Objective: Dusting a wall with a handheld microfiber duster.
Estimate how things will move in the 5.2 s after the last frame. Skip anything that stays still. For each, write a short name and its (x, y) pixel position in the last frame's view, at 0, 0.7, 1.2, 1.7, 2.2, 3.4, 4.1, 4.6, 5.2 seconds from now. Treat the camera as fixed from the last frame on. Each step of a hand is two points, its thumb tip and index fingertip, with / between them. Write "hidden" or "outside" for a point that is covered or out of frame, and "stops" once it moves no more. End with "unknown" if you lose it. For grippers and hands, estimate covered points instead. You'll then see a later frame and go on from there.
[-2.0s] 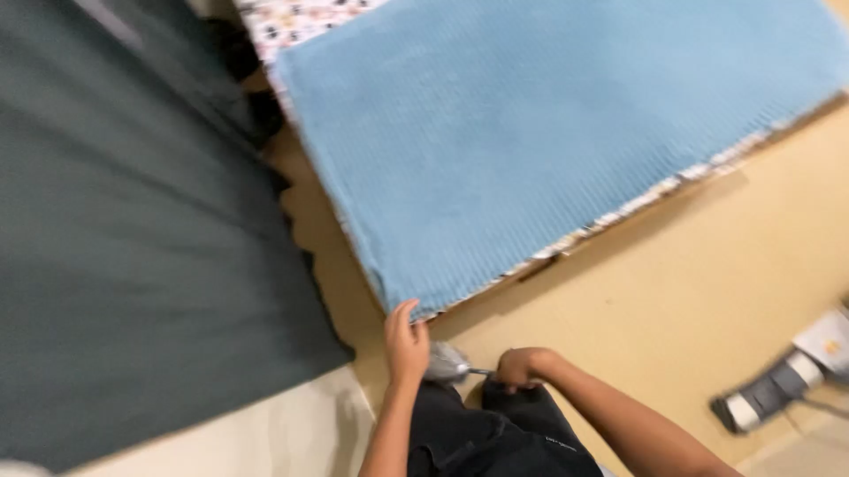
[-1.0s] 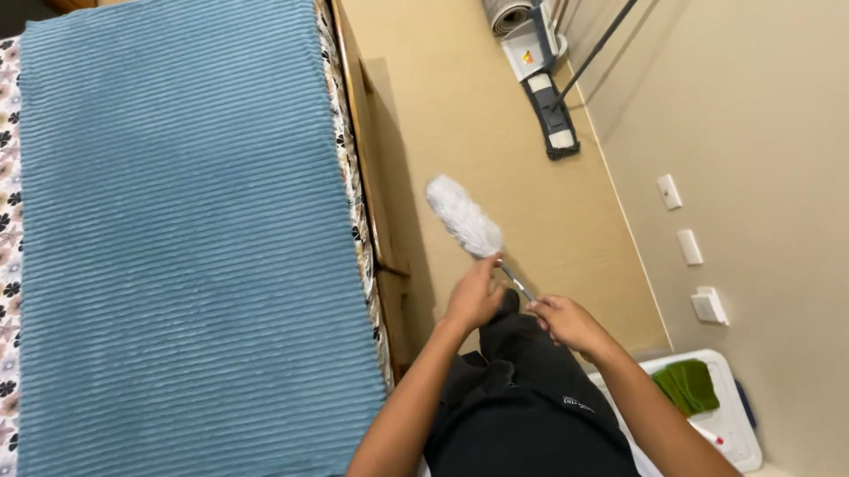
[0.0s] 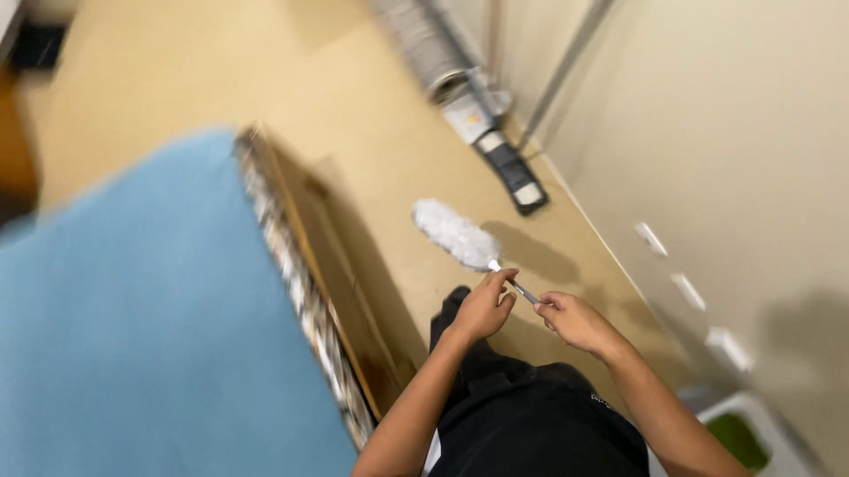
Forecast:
grey microfiber duster: (467, 242) (604, 326) (599, 311) (595, 272) (566, 237) outside outside (621, 257) (618, 168)
flat mop with grey pole: (562, 69) (562, 69) (562, 69) (562, 69) (562, 69) (562, 69) (535, 131) (520, 120) (457, 167)
left hand: (513, 298)/(514, 271) (573, 379)/(580, 380) (580, 343)/(592, 340) (526, 283)/(530, 268) (453, 274)/(452, 266) outside outside outside (445, 119)/(440, 130)
right hand: (537, 306)/(535, 316) (586, 412)/(594, 404) (619, 367)/(618, 359) (604, 290)/(606, 286) (583, 268)/(585, 267) outside outside (625, 285)/(620, 288) (615, 182)/(613, 184)

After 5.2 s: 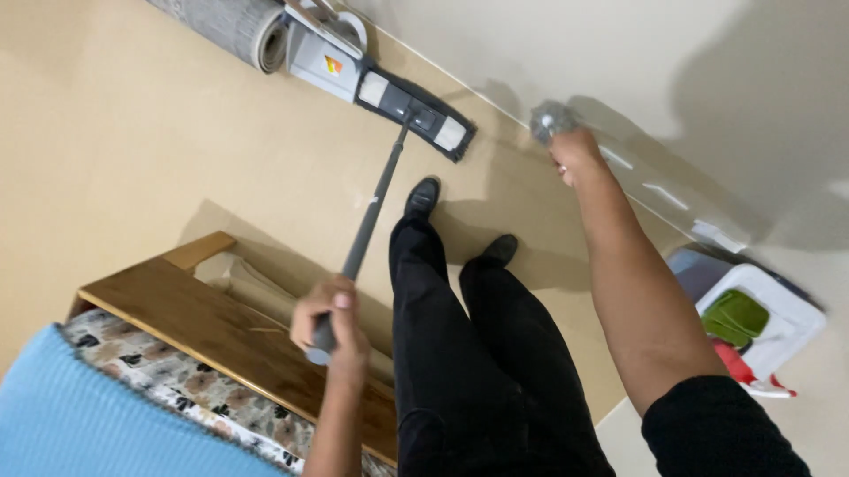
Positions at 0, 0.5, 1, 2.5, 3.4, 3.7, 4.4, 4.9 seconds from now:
grey microfiber duster: (552, 123) (508, 135) (462, 120) (420, 141) (366, 57) (538, 83) outside outside
flat mop with grey pole: (374, 205) (403, 235) (391, 247) (273, 192) (297, 179) (370, 220) hidden hidden
left hand: (338, 290)/(339, 303) (444, 313)/(436, 327) (426, 322)/(421, 346) (227, 140)/(236, 169) (288, 8)/(270, 20) outside unknown
right hand: (554, 141)/(552, 145) (537, 157)/(542, 160) (465, 111)/(464, 113) (475, 182)/(477, 185) (504, 174)/(500, 193) (794, 345)/(772, 317) outside outside

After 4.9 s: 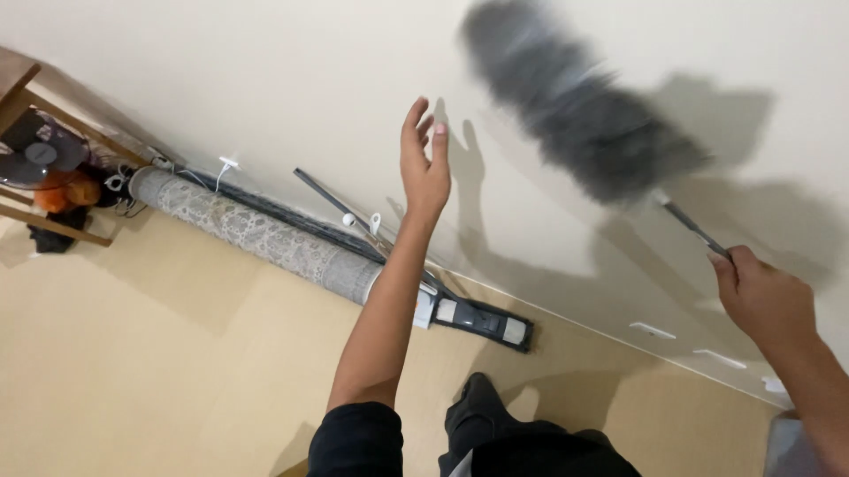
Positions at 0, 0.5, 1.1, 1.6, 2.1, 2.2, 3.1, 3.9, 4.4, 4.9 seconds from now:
grey microfiber duster: (597, 130) (476, 186) outside outside outside outside outside outside outside outside
left hand: (440, 128)/(420, 102) outside outside outside outside outside outside outside outside outside
right hand: (726, 262)/(743, 267) (604, 228)/(609, 216) (643, 148)/(649, 148) (595, 120)/(590, 127) (555, 46)/(535, 79) (546, 33)/(527, 50) outside (627, 121)/(654, 91) (777, 119)/(776, 112) outside

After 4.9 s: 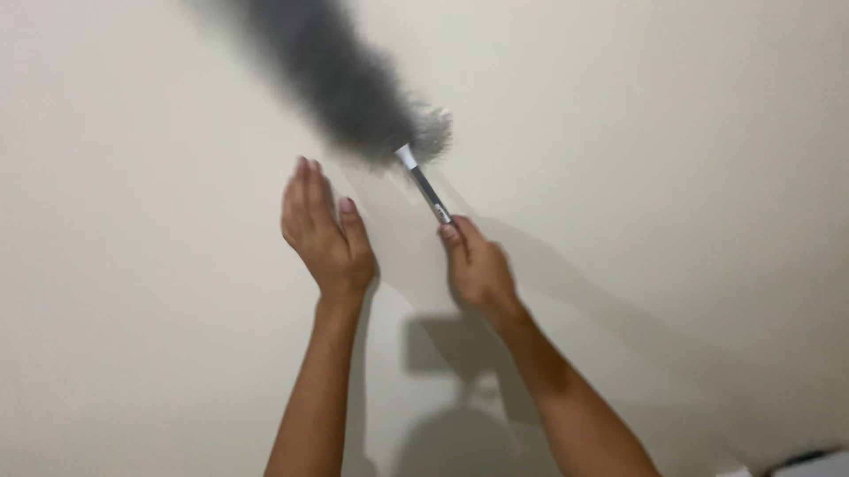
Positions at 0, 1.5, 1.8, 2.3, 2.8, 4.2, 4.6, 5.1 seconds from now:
grey microfiber duster: (352, 90) (611, 18) (474, 109) (584, 155) (768, 82) outside outside outside
left hand: (345, 203)/(320, 165) (376, 148)/(332, 115) (392, 147)/(340, 124) (536, 164)/(501, 117) (589, 175)/(573, 134) (565, 199)/(566, 154) (403, 11)/outside (387, 71)/(314, 28)
right hand: (448, 225)/(447, 227) (725, 139)/(731, 152) (605, 235)/(608, 242) (677, 252)/(672, 269) (758, 224)/(745, 241) outside outside outside

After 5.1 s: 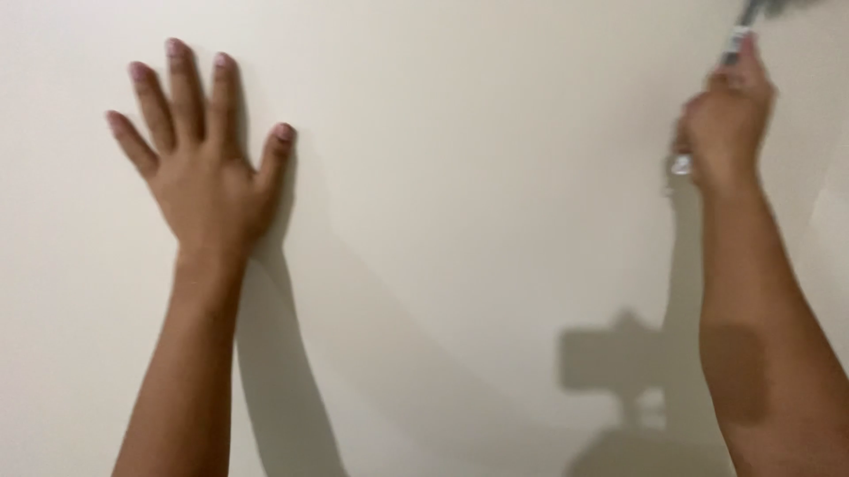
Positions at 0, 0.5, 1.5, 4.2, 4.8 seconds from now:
grey microfiber duster: (751, 12) (716, 60) (526, 87) hidden (294, 158)
left hand: (287, 121)/(218, 58) (323, 145)/(278, 77) (329, 72)/(294, 38) (245, 160)/(203, 129) (215, 143)/(198, 112)
right hand: (715, 77)/(739, 34) (660, 3)/outside (540, 204)/(546, 168) (423, 187)/(421, 199) (332, 251)/(337, 216)

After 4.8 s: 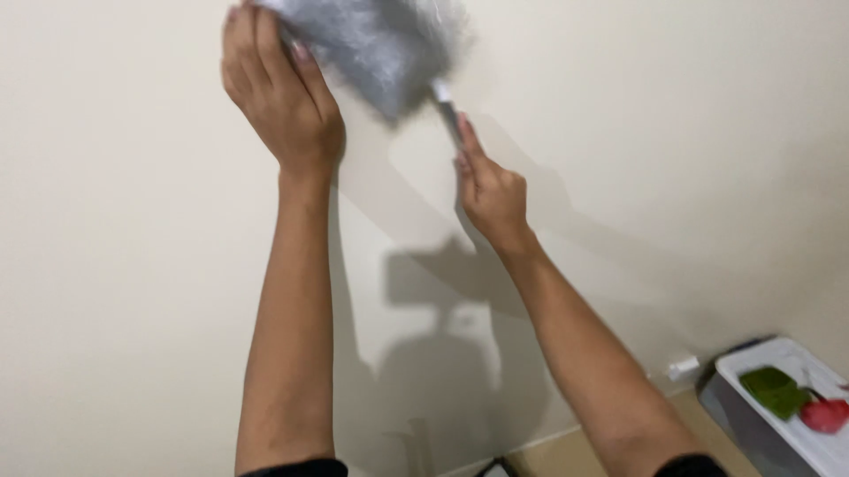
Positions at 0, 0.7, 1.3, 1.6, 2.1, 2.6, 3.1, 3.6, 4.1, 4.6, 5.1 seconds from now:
grey microfiber duster: (385, 46) (386, 63) (680, 109) (491, 140) (596, 160) outside outside outside (823, 236) (834, 241) (803, 241)
left hand: (290, 45)/outside (304, 113)/(282, 75) (349, 202)/(303, 172) (460, 162)/(432, 118) (454, 155)/(436, 120) (457, 186)/(417, 178) (627, 173)/(626, 139) (664, 154)/(655, 125) (668, 153)/(669, 110) (722, 188)/(720, 191) (786, 166)/(778, 164)
right hand: (449, 158)/(454, 114) (463, 167)/(458, 133) (583, 226)/(610, 203) (571, 253)/(583, 226) (675, 259)/(677, 245) (771, 278)/(762, 293) (769, 249)/(744, 268) (752, 269)/(733, 282) (738, 285)/(717, 291) (762, 288)/(731, 295) (726, 286)/(735, 286)

